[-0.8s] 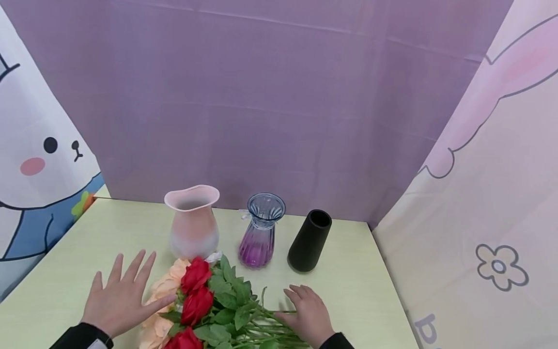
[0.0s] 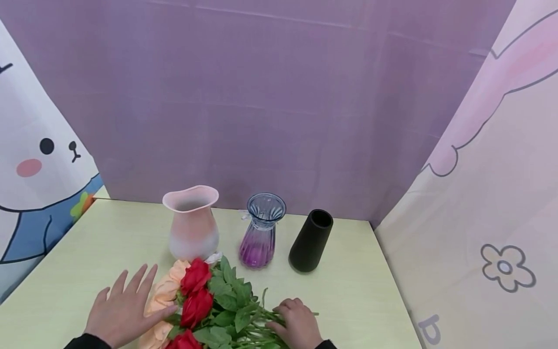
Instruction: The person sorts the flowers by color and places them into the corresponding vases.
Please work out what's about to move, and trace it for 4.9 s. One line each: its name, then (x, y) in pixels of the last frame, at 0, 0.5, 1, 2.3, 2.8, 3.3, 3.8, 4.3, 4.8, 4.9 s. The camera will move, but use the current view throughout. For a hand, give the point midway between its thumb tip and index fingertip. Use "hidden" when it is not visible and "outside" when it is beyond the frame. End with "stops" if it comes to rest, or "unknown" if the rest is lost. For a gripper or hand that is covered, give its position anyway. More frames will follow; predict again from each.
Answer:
red rose: (196, 276) (197, 275) (197, 275) (213, 237) (223, 228) (232, 219) (236, 203) (286, 161) (393, 143) (422, 139)
right hand: (268, 311) (267, 311) (267, 303) (269, 294) unknown

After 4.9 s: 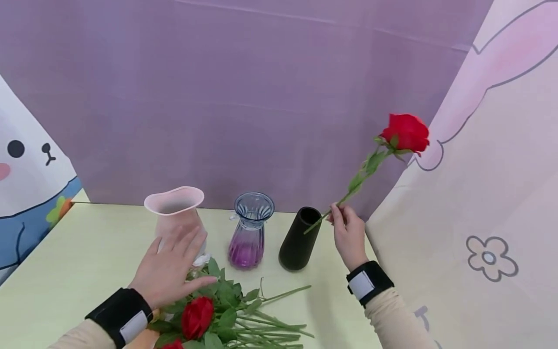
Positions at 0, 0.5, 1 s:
red rose: (405, 135) (422, 136) (394, 151)
right hand: (328, 210) (336, 201) (323, 210)

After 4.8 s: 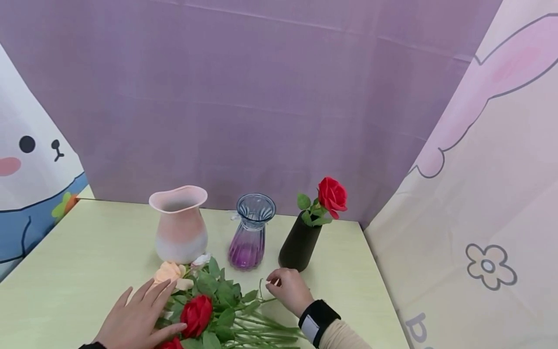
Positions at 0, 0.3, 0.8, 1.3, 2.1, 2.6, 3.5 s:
red rose: (197, 315) (197, 315) (197, 315) (196, 313) (198, 311) (195, 306) (211, 268)
right hand: (267, 277) (263, 283) (254, 295) (255, 298) (256, 297) (256, 294) (260, 275)

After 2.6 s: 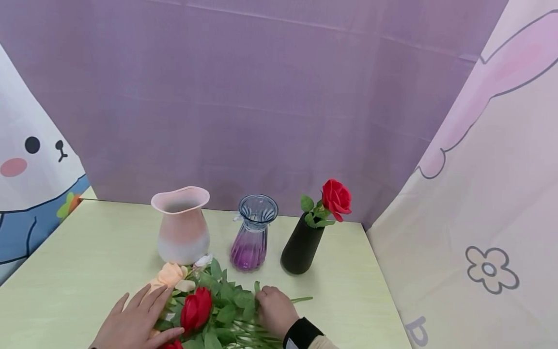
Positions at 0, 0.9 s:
red rose: (197, 309) (213, 271)
right hand: (259, 297) (262, 278)

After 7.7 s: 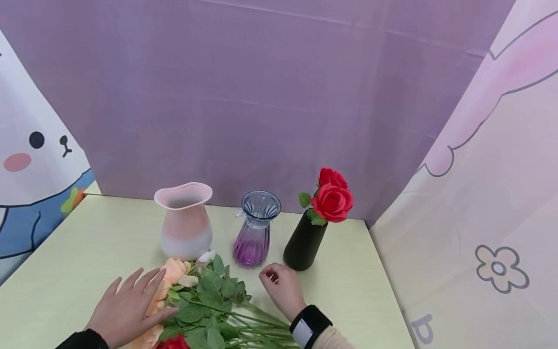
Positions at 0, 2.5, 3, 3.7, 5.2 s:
peach rose: (175, 270) hidden (163, 268) (174, 234) (314, 115)
left hand: (167, 287) (161, 297) (159, 291) (163, 278) (188, 248)

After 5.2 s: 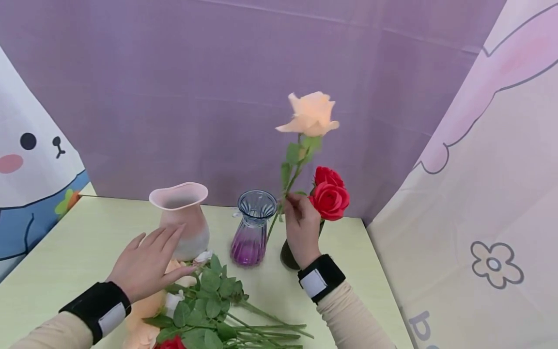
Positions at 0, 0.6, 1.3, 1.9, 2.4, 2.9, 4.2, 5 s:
peach rose: (310, 114) (374, 102) (375, 117) (326, 156) (306, 169) (306, 176) stops
left hand: (185, 248) (194, 247) (195, 252) (202, 258) (200, 260) (196, 259) (181, 275) (179, 285)
right hand: (283, 201) (296, 185) (294, 188) (273, 200) (270, 207) (270, 210) (255, 250) (240, 301)

